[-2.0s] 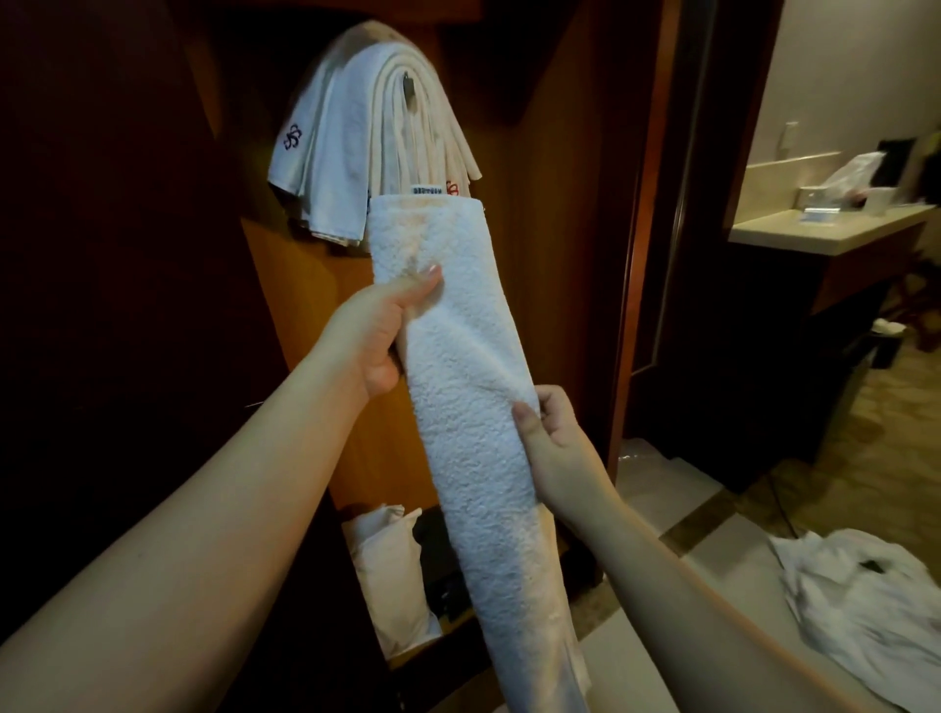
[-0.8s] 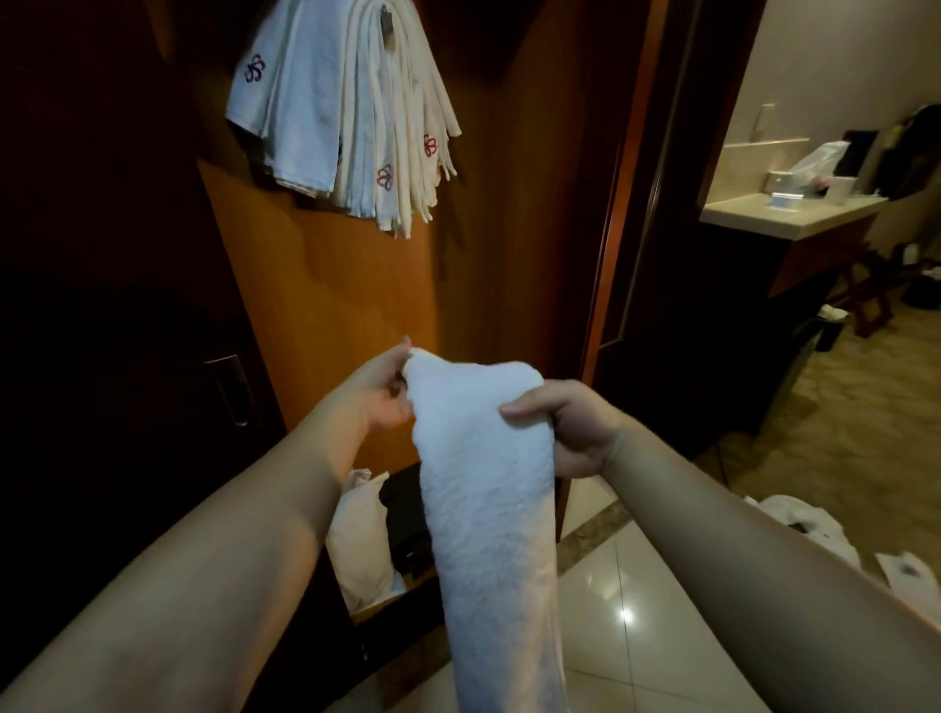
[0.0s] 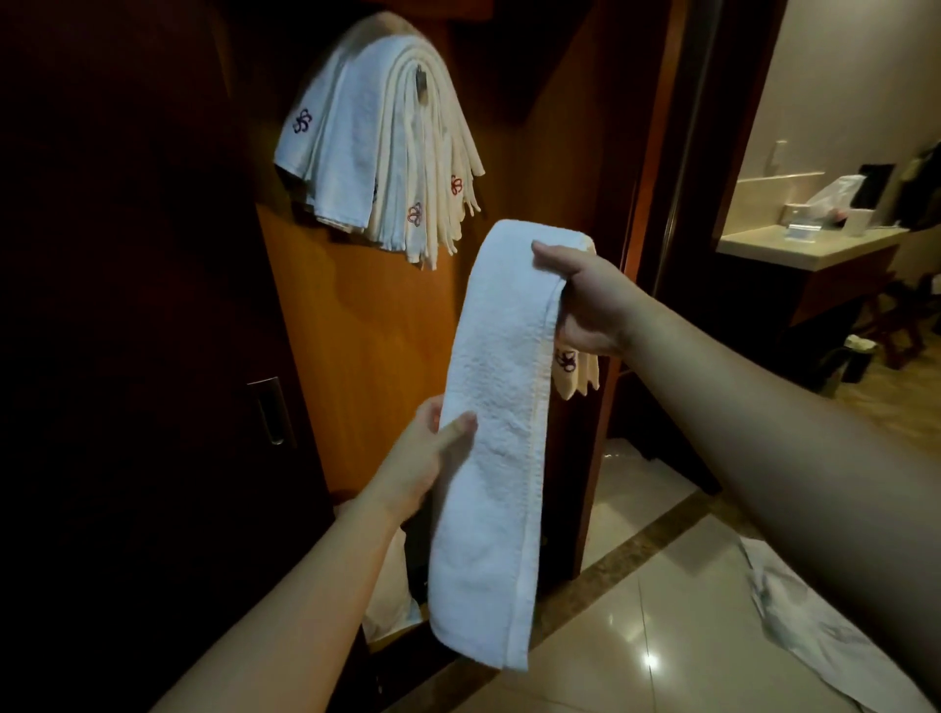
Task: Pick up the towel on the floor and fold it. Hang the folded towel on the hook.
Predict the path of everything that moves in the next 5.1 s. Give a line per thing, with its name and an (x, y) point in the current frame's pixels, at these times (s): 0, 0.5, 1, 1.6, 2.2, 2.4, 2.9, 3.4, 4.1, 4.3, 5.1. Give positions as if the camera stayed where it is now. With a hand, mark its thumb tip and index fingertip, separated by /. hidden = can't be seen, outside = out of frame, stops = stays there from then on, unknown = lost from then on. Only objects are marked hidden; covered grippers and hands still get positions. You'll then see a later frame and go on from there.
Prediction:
white towel with blue flower: (507, 338) (460, 182) (458, 175) (446, 111) (426, 25) (417, 19) (389, 31) (396, 39) (394, 42) (390, 40) (385, 49)
left hand: (477, 407)/(466, 398) (467, 285)/(495, 272) (370, 173)/(433, 205) (379, 72)/(432, 107) outside/(424, 23) outside/(407, 38) outside/(363, 35) (353, 32)/(380, 61) (329, 61)/(336, 80) (343, 105)/(343, 124) (393, 213)/(385, 212)
right hand: (528, 253)/(504, 269) (460, 146)/(456, 168) (532, 118)/(532, 154) (538, 73)/(517, 124) outside/(482, 34) outside/(471, 30) (452, 1)/(428, 35) (451, 42)/(436, 57) (468, 58)/(454, 76) (456, 89)/(444, 100) (470, 207)/(468, 211)

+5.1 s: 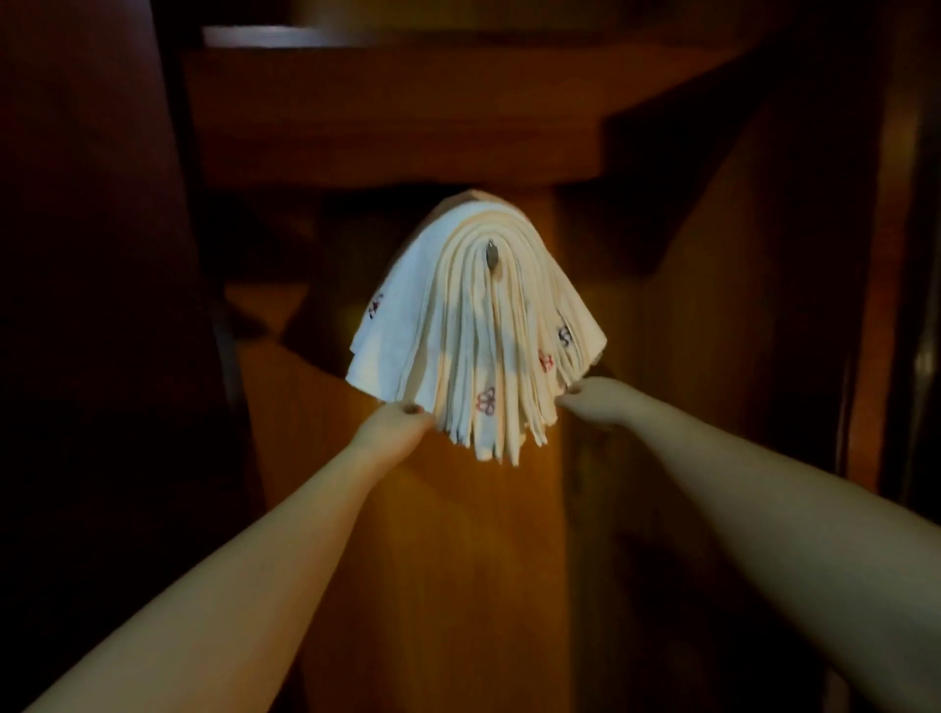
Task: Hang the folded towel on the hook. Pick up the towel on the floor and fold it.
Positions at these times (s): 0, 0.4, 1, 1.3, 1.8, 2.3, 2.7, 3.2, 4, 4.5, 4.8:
left hand: (433, 416)/(430, 410) (463, 626)/(463, 571) outside outside outside outside outside outside outside outside outside
right hand: (553, 398)/(552, 401) (590, 657)/(618, 606) outside outside unknown

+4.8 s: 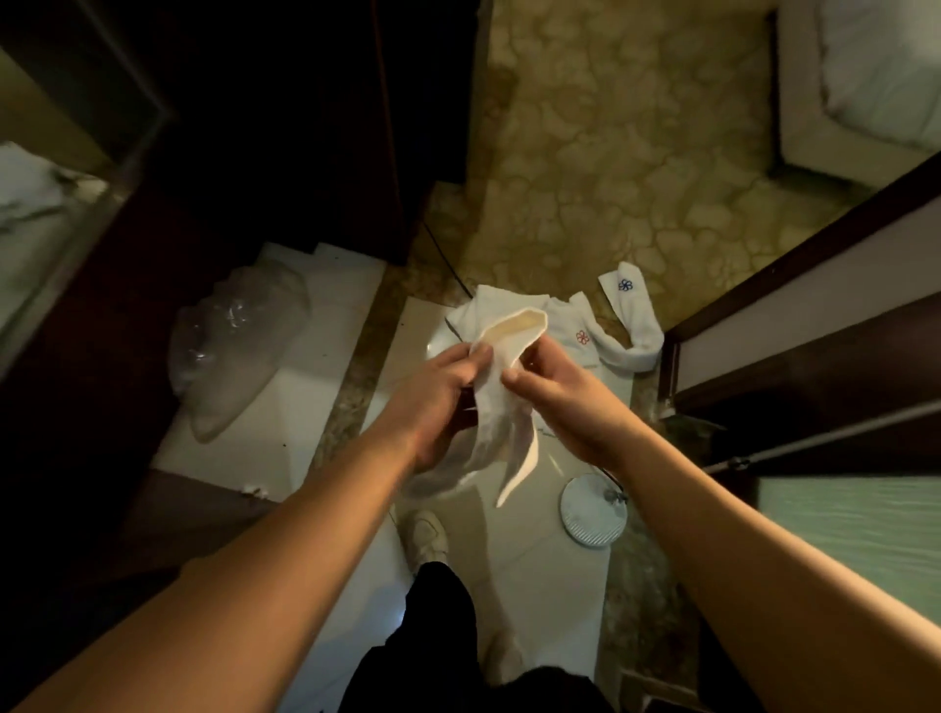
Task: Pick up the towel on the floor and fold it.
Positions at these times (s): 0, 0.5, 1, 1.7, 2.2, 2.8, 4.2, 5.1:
white towel with red flower: (493, 419) (448, 534) outside hidden hidden hidden hidden hidden
left hand: (485, 349)/(508, 352) outside unknown
right hand: (494, 376)/(495, 350) (568, 657)/(565, 703) unknown

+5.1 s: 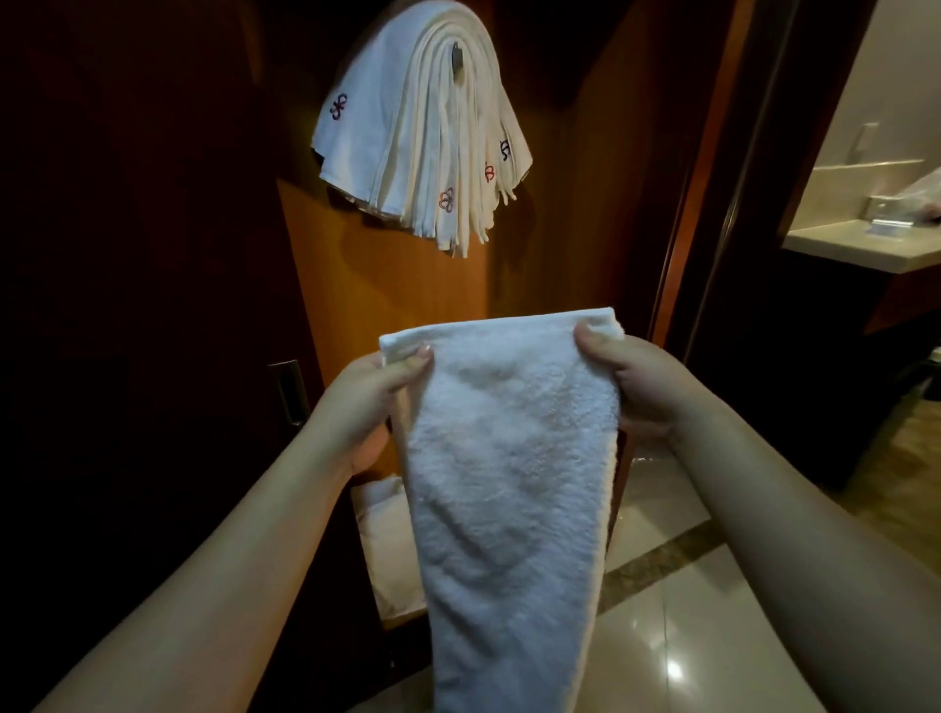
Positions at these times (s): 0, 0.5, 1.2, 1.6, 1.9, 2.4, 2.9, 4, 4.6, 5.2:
white towel with red flower: (507, 537) (508, 555) (495, 576) (521, 557) (514, 541) (530, 557) (553, 527) (504, 482) (503, 450) (518, 490)
left hand: (438, 346)/(448, 353) (486, 431)/(497, 452) (504, 429)/(521, 429) (505, 408)/(537, 411) (509, 370)/(555, 382) (509, 363)/(499, 356) (539, 344)/(541, 345) (492, 269)/(489, 276) (476, 236)/(476, 244) (486, 253)/(477, 267)
right hand: (566, 329)/(539, 346) (517, 433)/(498, 437) (520, 429)/(478, 437) (506, 427)/(487, 413) (505, 433)/(494, 422) (532, 373)/(516, 362) (621, 349)/(543, 362) (537, 419)/(542, 406) (540, 423)/(527, 388) (540, 511)/(508, 489)

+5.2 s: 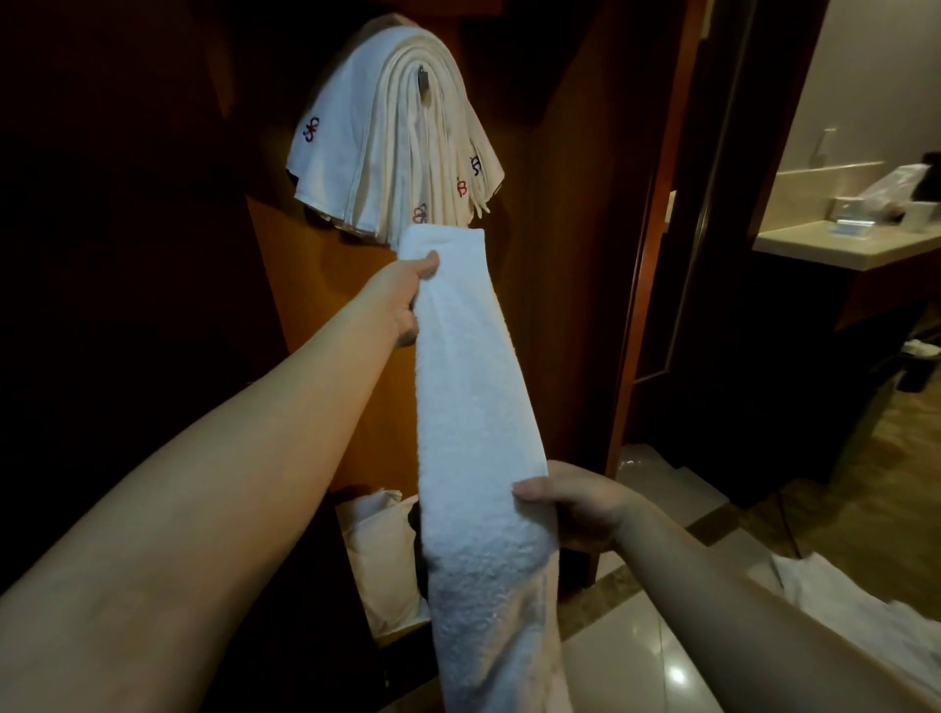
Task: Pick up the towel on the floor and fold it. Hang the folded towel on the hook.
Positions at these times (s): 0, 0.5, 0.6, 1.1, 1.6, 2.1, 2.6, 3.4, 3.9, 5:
white towel with red flower: (485, 492) (492, 419) (502, 399) (498, 313) (500, 299) (509, 301) (556, 335) (556, 294) (550, 357) (526, 309)
left hand: (449, 265)/(443, 279) (444, 338)/(467, 373) (448, 356)/(461, 377) (508, 382)/(490, 355) (492, 367)/(490, 394) (465, 411)/(463, 391) (409, 464)/(421, 455) (319, 417)/(302, 399) (324, 456)/(328, 436) (431, 546)/(414, 512)
right hand: (501, 510)/(476, 492) (505, 382)/(478, 412) (513, 345)/(484, 372) (505, 289)/(478, 325) (490, 290)/(497, 321) (498, 304)/(498, 338) (571, 296)/(574, 322) (634, 259)/(622, 257) (637, 305)/(617, 307) (572, 267)/(544, 282)

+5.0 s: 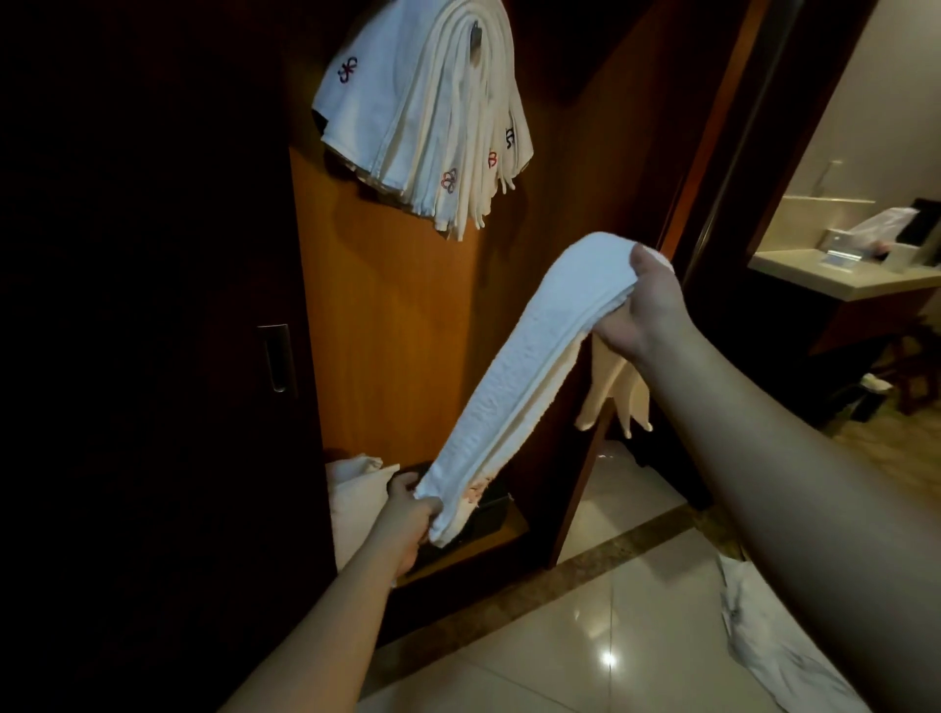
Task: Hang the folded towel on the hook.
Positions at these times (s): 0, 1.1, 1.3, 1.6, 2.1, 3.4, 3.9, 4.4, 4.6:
white towel with red flower: (573, 287) (555, 93) (547, 90) (530, 38) outside hidden outside stops
left hand: (438, 510)/(419, 476) (577, 179)/(542, 196) (560, 115)/(561, 115) (503, 21)/(495, 25) outside unknown
right hand: (625, 251)/(591, 263) (571, 55)/(546, 97) (587, 67)/(579, 115) unknown

